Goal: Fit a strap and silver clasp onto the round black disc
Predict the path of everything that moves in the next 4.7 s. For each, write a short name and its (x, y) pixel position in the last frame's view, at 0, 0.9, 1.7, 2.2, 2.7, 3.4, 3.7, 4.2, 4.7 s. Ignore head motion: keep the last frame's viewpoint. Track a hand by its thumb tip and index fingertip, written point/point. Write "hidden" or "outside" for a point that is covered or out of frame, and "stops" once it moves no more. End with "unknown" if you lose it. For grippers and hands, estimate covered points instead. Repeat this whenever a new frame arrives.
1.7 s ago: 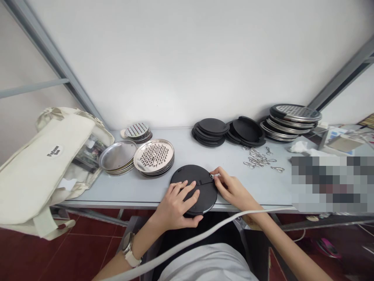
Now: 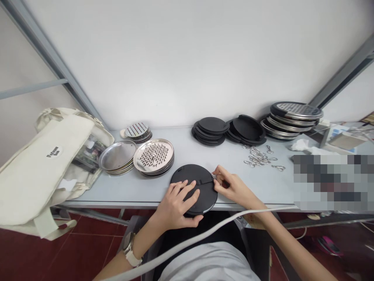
right hand: (215, 182)/(215, 180) (215, 182)/(219, 181) (215, 175)/(214, 174) (215, 176)/(210, 176) (215, 175)/(209, 174) (214, 180)/(213, 176) (215, 179)/(213, 176) (214, 179)/(211, 175) (216, 174)/(213, 170)

